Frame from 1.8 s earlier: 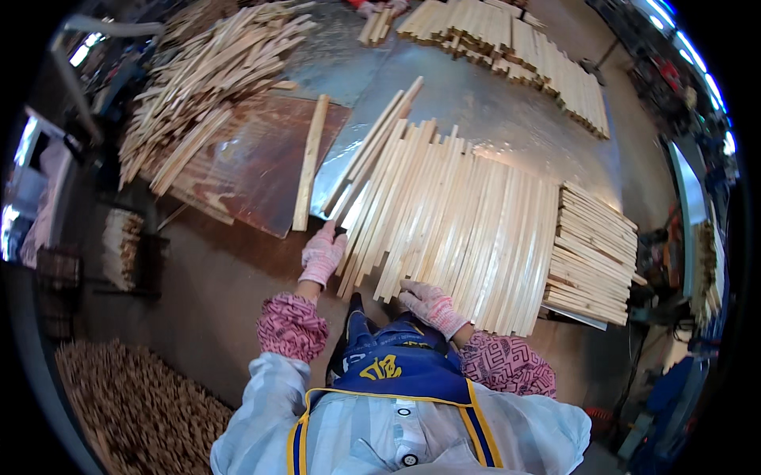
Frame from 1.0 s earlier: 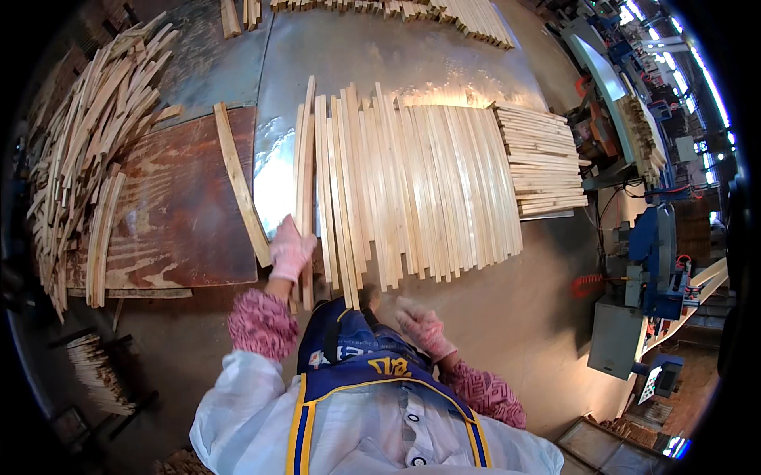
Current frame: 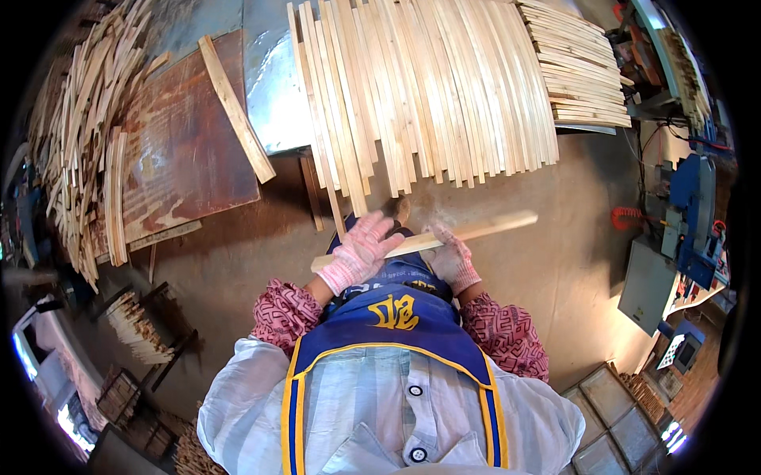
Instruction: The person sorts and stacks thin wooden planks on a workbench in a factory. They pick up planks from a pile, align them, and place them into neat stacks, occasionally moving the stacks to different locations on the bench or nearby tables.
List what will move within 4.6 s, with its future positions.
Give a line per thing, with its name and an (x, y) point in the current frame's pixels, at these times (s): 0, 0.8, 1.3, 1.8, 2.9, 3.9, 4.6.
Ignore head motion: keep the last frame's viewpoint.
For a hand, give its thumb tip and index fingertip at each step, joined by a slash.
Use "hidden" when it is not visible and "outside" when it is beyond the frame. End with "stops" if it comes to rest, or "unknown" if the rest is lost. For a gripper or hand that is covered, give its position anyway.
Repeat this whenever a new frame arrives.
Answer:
pale wooden slat: (426, 240) (484, 237) (500, 215) (476, 145) hidden (467, 65) (467, 65)
pale wooden slat: hidden (323, 113) (336, 66) (352, 45) (487, 52) (589, 137) (575, 126)
left hand: (379, 249)/(399, 231) (369, 194)/(365, 190) (364, 135)/(366, 137) (372, 152)/(334, 133) (440, 146)/(424, 111) (505, 149)/(491, 126) (524, 147)/(517, 127)
right hand: (421, 246)/(426, 229) (497, 232)/(496, 230) (528, 202)/(519, 191) (473, 133)/(460, 128) (480, 55)/(468, 60) (611, 139)/(615, 127) (572, 128)/(573, 130)

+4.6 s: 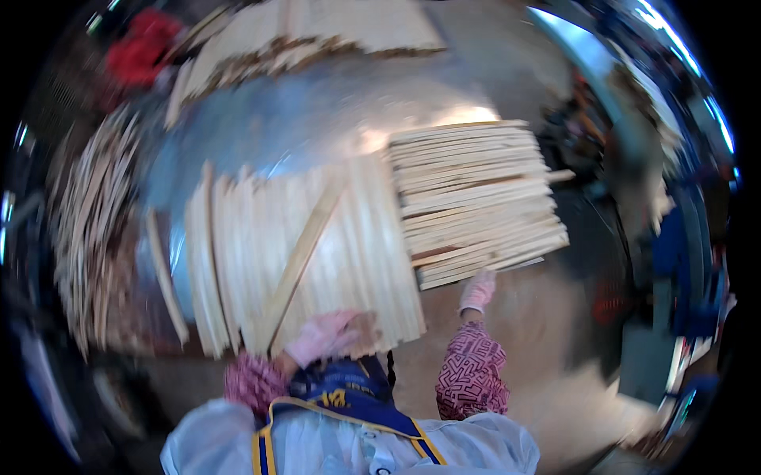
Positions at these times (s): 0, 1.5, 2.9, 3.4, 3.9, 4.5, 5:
pale wooden slat: (300, 261) (252, 140) hidden hidden hidden hidden hidden
wide batch of aligned slats: (246, 261) (251, 260) (239, 279) (244, 279) (233, 285) (224, 285) (338, 255)
left hand: (358, 336)/(357, 313) (220, 285)/(207, 278) (214, 315)/(204, 296) (224, 306)/(219, 292) (213, 321)/(209, 299) (212, 340)/(200, 299) (317, 317)/(296, 278)
right hand: (481, 270)/(488, 269) (264, 140)/(271, 131) (276, 374)/(279, 372) (302, 348)/(305, 347) (261, 312)/(290, 291) (255, 322)/(289, 287) (392, 267)/(420, 248)

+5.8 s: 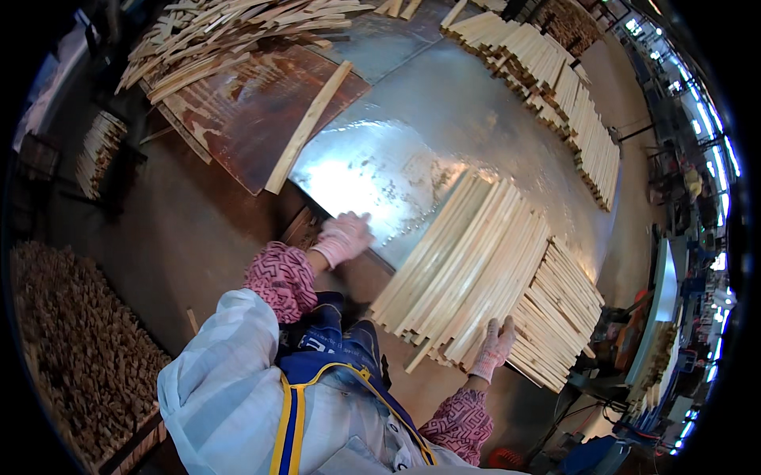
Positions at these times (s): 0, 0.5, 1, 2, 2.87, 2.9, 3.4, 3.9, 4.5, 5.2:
long wooden plank: (307, 125) (303, 117) (164, 179) hidden hidden hidden hidden hidden hidden hidden
small bundle of planks: (196, 71) (196, 71) (196, 71) (196, 71) (196, 71) (196, 71) (196, 71) (201, 77) (202, 99) (232, 123)
left hand: (372, 241)/(366, 215) (285, 189)/(288, 189) (198, 244)/(194, 239) (62, 287)/(61, 292) (127, 263)/(129, 261) (130, 253)/(133, 251) (142, 117)/(144, 111) (180, 93)/(186, 82) (166, 148)/(186, 134) (187, 164)/(208, 149)
right hand: (492, 321)/(507, 320) (317, 248)/(327, 233) (261, 224)/(261, 214) (170, 211)/(173, 206) (135, 221)/(143, 214) (137, 210)/(145, 204) (166, 129)/(165, 132) (172, 112)/(176, 111) (174, 146)/(195, 148) (221, 124)/(252, 135)

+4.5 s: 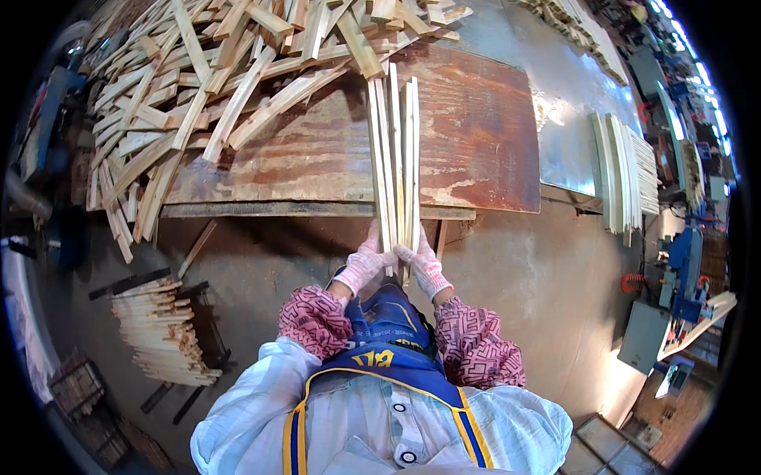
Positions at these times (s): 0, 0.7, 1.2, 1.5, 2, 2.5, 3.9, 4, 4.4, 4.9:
small bundle of planks: (395, 166) (481, 172) (483, 73) (478, 105) (598, 181) (645, 256) (653, 148) (649, 139) (630, 128) (630, 126)
left hand: (402, 256)/(385, 222) (449, 248)/(441, 215) (464, 126)/(454, 107) (449, 159)/(455, 135) (591, 181)/(579, 184) (636, 264)/(644, 254) (629, 186)/(627, 166) stops
right hand: (400, 247)/(414, 228) (456, 180)/(494, 172) (477, 148)/(521, 110) (470, 158)/(519, 128) (579, 208)/(592, 204) (633, 253)/(629, 250) (653, 153)/(655, 139) (649, 144)/(651, 130) (632, 129)/(628, 118) (628, 134)/(628, 122)

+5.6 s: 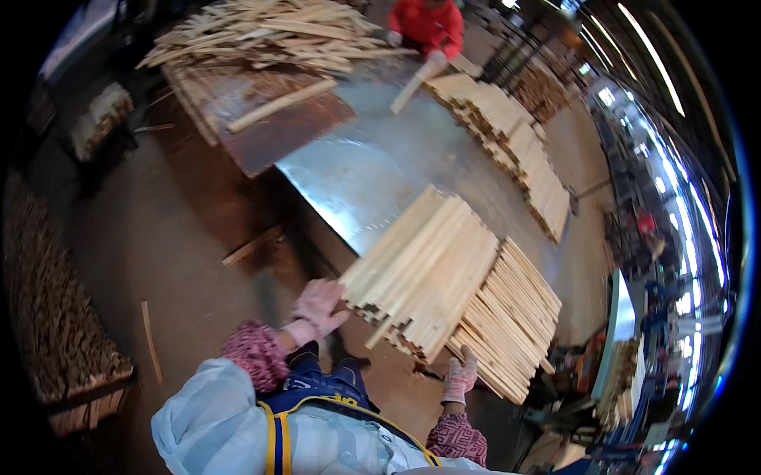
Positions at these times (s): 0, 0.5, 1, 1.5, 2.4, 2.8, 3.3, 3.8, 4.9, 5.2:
flat wooden plank: hidden hidden hidden hidden (172, 42) (172, 42) (178, 43) (188, 29) (174, 63) (181, 63)
knotted wooden plank: hidden hidden hidden hidden (150, 45) (150, 45) (150, 45) (157, 41) (161, 49) (167, 48)
left hand: (341, 314)/(337, 288) (187, 327)/(181, 322) (160, 272)/(162, 274) (144, 224)/(146, 227) (112, 154)/(113, 157) (127, 80)/(128, 82) (130, 73)/(133, 72) (143, 62)/(143, 63) (163, 46)/(165, 51) (168, 44)/(171, 46)
right hand: (450, 357)/(461, 345) (234, 289)/(229, 277) (194, 208)/(191, 204) (167, 178)/(170, 180) (136, 87)/(136, 89) (154, 65)/(158, 64) (179, 47)/(186, 40) (188, 24)/(189, 26) (182, 57)/(181, 63) (190, 56)/(189, 61)

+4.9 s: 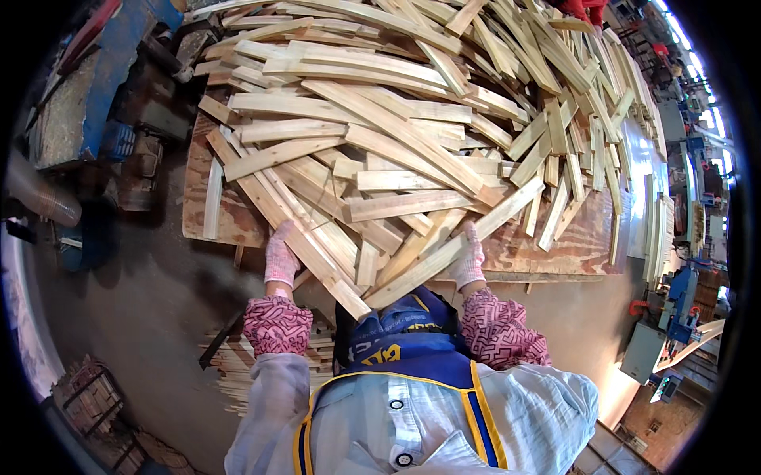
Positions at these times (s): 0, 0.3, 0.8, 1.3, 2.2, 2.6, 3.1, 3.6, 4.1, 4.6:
flat wooden plank: (458, 246) (470, 234) (467, 196) (404, 68) (384, 87) (382, 85) hidden hidden hidden hidden
knotted wooden plank: (285, 226) (300, 212) (353, 117) (333, 167) (333, 167) (333, 167) (347, 188) (332, 172) (284, 189) (285, 213)
whitish wooden slat: (214, 190) (214, 190) (214, 190) (214, 190) (214, 190) (241, 158) (243, 208) (222, 196) (234, 257) (234, 257)
heap of loose planks: (416, 119) (416, 119) (437, 76) (434, 37) (379, 33) stops
left hand: (291, 221)/(294, 217) (312, 211)/(304, 202) (374, 131)/(368, 119) (302, 97)/(292, 87) (317, 197)/(314, 191) (247, 231)/(228, 222) (290, 284)/(277, 280) (262, 263)/(249, 264) (347, 242)/(333, 237) (341, 244)/(332, 236)
right hand: (471, 226)/(462, 230) (476, 211)/(466, 214) (506, 176)/(495, 167) (515, 42)/(506, 43) (443, 166)/(439, 131) (377, 86)/(360, 73) (384, 178)/(362, 147) (339, 178)/(336, 180) (380, 166)/(382, 134) (338, 238)/(338, 210)

